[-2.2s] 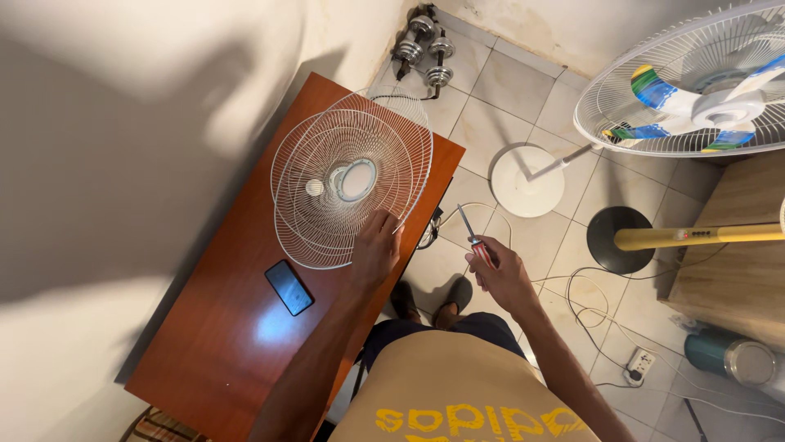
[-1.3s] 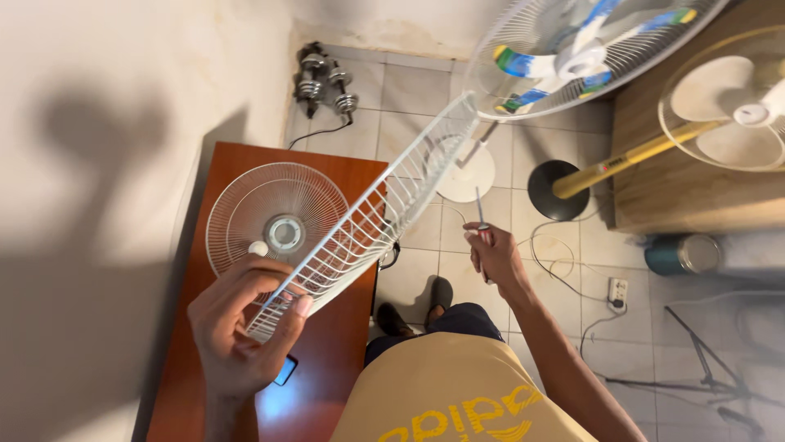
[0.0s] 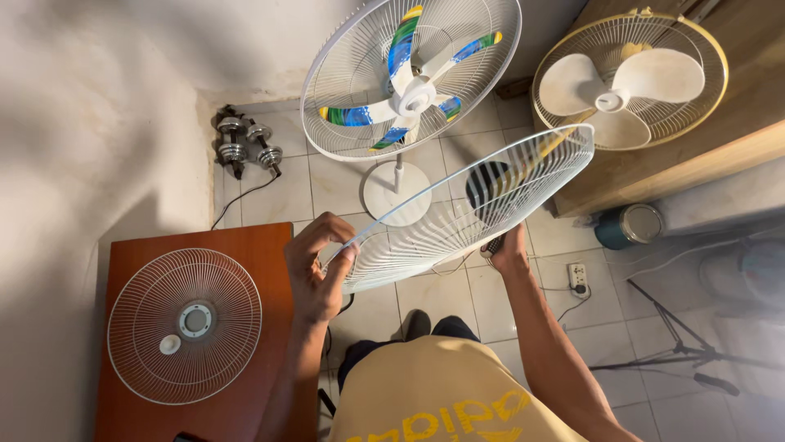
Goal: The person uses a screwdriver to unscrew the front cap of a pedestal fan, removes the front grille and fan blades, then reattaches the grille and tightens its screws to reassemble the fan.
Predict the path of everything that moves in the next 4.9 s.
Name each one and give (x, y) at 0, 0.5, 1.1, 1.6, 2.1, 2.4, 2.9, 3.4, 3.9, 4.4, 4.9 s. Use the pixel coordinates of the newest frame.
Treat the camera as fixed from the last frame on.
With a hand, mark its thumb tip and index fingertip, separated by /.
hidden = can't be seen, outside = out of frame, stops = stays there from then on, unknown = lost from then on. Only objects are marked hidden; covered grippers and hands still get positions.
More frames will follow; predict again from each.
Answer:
large white wire fan grille: (466, 215) (475, 208) (458, 175) (449, 154) (443, 138) (441, 134) (437, 132) (437, 129) (436, 120) (422, 107) (439, 116)
screwdriver with red striped handle: (495, 243) (498, 191) (511, 148) (502, 136) (492, 126) (490, 123) hidden hidden hidden hidden hidden
left hand: (351, 249)/(349, 250) (348, 225)/(352, 208) (361, 178)/(327, 137) (367, 155)/(310, 107) (363, 139)/(307, 103) (358, 129)/(304, 98) (354, 124)/(298, 96) (352, 120)/(300, 94) (347, 104)/(293, 83) (338, 105)/(305, 81) (367, 110)/(311, 81)
right hand: (507, 202)/(484, 205) (513, 168)/(490, 164) (515, 134)/(497, 132) (506, 123)/(490, 122) (492, 123)/(487, 113) (496, 119)/(488, 112) (495, 112)/(484, 107) (496, 109)/(483, 105) (496, 109)/(483, 106) (492, 106)/(477, 113) (514, 104)/(485, 106)

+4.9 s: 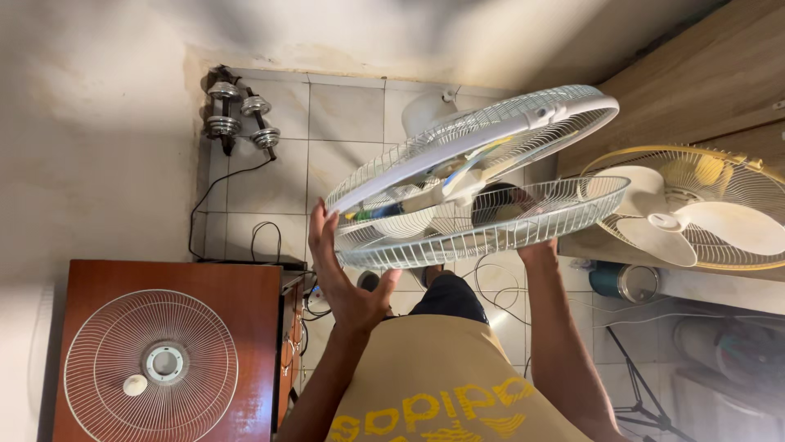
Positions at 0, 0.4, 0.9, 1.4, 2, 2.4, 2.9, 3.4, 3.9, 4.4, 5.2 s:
large white wire fan grille: (476, 228) (475, 250) (476, 272) (478, 276) (486, 305) (480, 310) (514, 315) (503, 303) (508, 304) (492, 314) (491, 335)
screwdriver with red striped handle: hidden (540, 223) (525, 237) (537, 277) (533, 294) (527, 308) (547, 315) (538, 312) (546, 314) (527, 307) (526, 326)
white pedestal fan with blue-green blades: (459, 184) (459, 184) (459, 184) (459, 184) (459, 184) (459, 184) (440, 200) (435, 200) (454, 207) stops
left hand: (398, 262)/(332, 213) (402, 292)/(352, 264) (437, 328)/(393, 312) (467, 294)/(428, 288) (488, 312)/(465, 295) (413, 267)/(408, 268) (426, 211)/(421, 196) (419, 202)/(418, 193) (419, 217)/(422, 213) (463, 289)/(463, 282) (539, 235)/(538, 208)
right hand: (559, 201)/(525, 188) (561, 235)/(544, 205) (543, 226)/(520, 214) (537, 263)/(525, 264) (516, 301)/(522, 280) (515, 317)/(524, 311) (530, 314)/(537, 316) (520, 309)/(519, 318) (529, 317)/(534, 316) (513, 314)/(516, 307) (512, 333)/(516, 328)

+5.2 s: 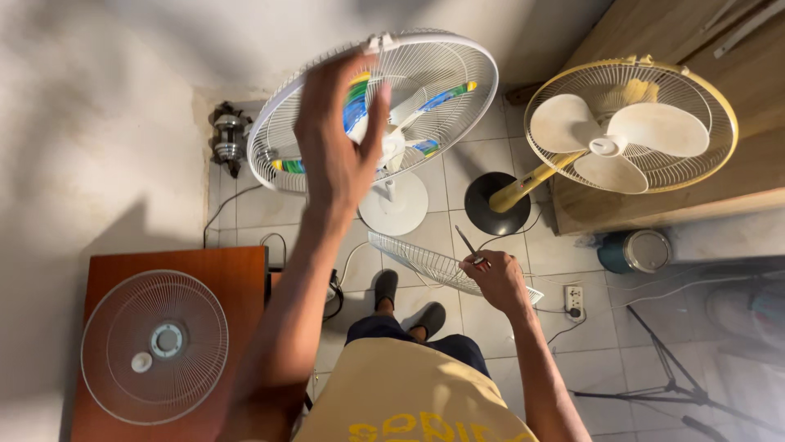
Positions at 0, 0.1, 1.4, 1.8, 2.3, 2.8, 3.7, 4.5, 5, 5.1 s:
large white wire fan grille: (444, 269) (444, 275) (210, 354) (181, 343) (163, 351) stops
screwdriver with red striped handle: (476, 257) (473, 258) (301, 283) (250, 294) (282, 324) (257, 346) (424, 213) (483, 45) (460, 33) (461, 32)
left hand: (383, 98)/(370, 69) (419, 199)/(412, 173) outside (193, 432)/(184, 424) (178, 422)/(169, 422) (196, 435)/(209, 440) (278, 147)/(269, 138) (378, 51)/(371, 32) (383, 57)/(374, 40) (382, 55)/(376, 38)
right hand: (462, 264)/(469, 262) (459, 266)/(465, 263) (282, 301)/(292, 273) (246, 313)/(244, 292) (277, 340)/(272, 323) (253, 355)/(247, 346) (440, 218)/(442, 200) (528, 27)/(527, 15) (499, 5)/outside (500, 1)/outside

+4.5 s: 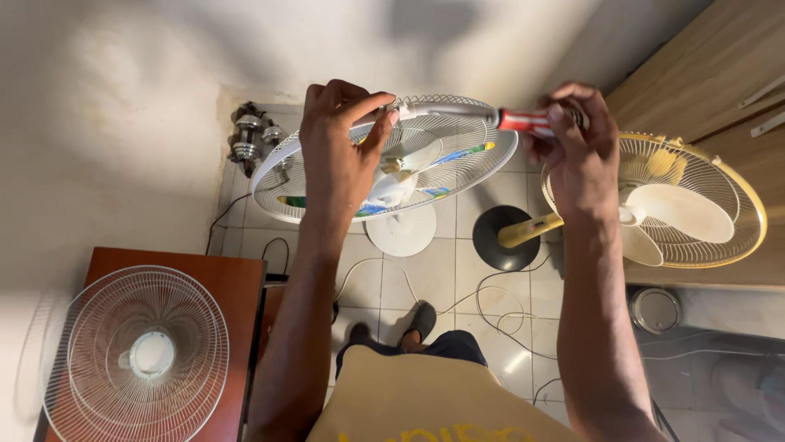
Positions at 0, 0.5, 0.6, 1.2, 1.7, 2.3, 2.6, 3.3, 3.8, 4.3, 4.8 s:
screwdriver with red striped handle: (505, 119) (483, 105) (484, 103) (483, 115) (487, 116) (481, 118) (477, 122) stops
white pedestal fan with blue-green blades: (392, 187) (391, 184) (393, 186) (394, 182) (395, 186) (388, 181) (386, 177) stops
left hand: (396, 115)/(391, 96) (400, 121)/(393, 103) (400, 120)/(395, 102) (401, 124)/(396, 110) (404, 130)/(399, 115) (392, 130)/(390, 114) (387, 128)/(386, 114) (389, 136)/(388, 121) (387, 136)/(386, 120) (384, 132)/(384, 115) (387, 132)/(387, 113)
right hand: (555, 110)/(556, 97) (527, 85)/(526, 77) (529, 81)/(527, 75) (529, 97)/(519, 95) (534, 86)/(524, 90) (529, 102)/(522, 94) (521, 114)/(516, 105) (529, 111)/(521, 102) (523, 110)/(516, 108) (526, 105)/(516, 99) (524, 104)/(513, 101)

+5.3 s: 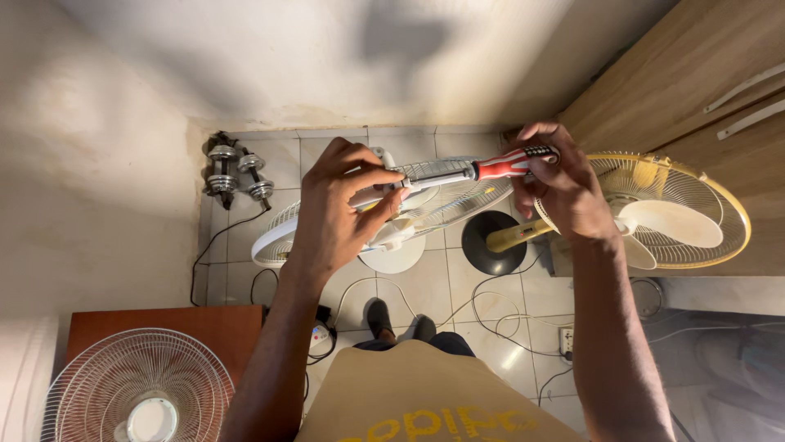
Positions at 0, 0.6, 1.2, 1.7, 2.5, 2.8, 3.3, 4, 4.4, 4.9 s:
screwdriver with red striped handle: (483, 169) (486, 171) (483, 171) (483, 170) (483, 169) (519, 163) (553, 230) (489, 217) (483, 217) (464, 268)
left hand: (405, 195)/(402, 177) (407, 196)/(404, 179) (409, 196)/(403, 182) (406, 195)/(402, 179) (407, 193)/(402, 177) (395, 192)/(388, 170) (335, 208)/(344, 189) (307, 263)/(292, 255) (307, 249)/(307, 248) (377, 283)/(375, 276)
right hand: (532, 161)/(525, 143) (529, 160)/(523, 146) (534, 147)/(525, 148) (534, 151)/(524, 143) (528, 158)/(522, 144) (571, 154)/(554, 153) (531, 241)/(532, 238) (473, 212)/(473, 204) (465, 207)/(465, 208) (445, 261)/(450, 262)

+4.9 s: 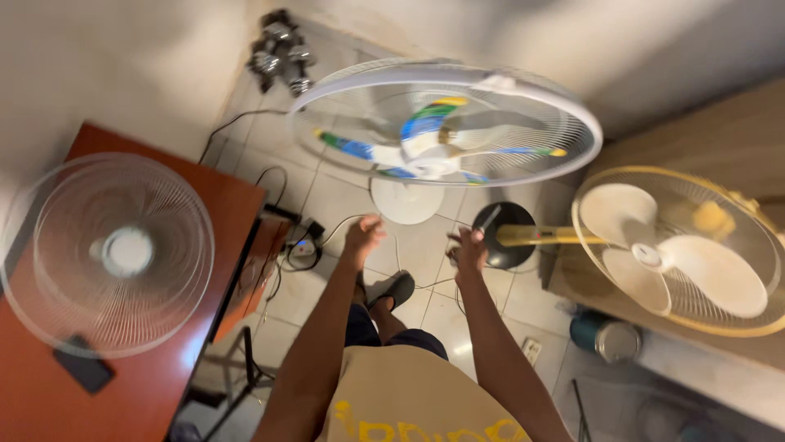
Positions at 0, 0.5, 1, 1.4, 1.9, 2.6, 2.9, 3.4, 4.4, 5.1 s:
large white wire fan grille: (123, 252) (123, 252) (119, 257) (112, 256) (201, 283) (357, 303) (388, 298) (417, 263) (416, 236) (424, 201)
screwdriver with red striped handle: (476, 236) (444, 297) (415, 310) (413, 314) (397, 297) (487, 334) (526, 334) (563, 305) (573, 272) (585, 227)
left hand: (386, 214)/(387, 208) (233, 296)/(248, 289) (174, 310)/(185, 307) (153, 318)/(149, 313) (137, 382)/(149, 374) (261, 327)/(276, 325) (285, 300)/(302, 302) (292, 259)/(314, 260) (282, 203)/(307, 229) (287, 149)/(312, 201)
right hand: (461, 222)/(465, 225) (427, 290)/(429, 292) (398, 306)/(400, 306) (396, 310)/(399, 309) (382, 289)/(384, 286) (475, 333)/(474, 309) (509, 331)/(510, 321) (542, 300)/(533, 294) (557, 262)/(545, 274) (587, 208)/(573, 216)

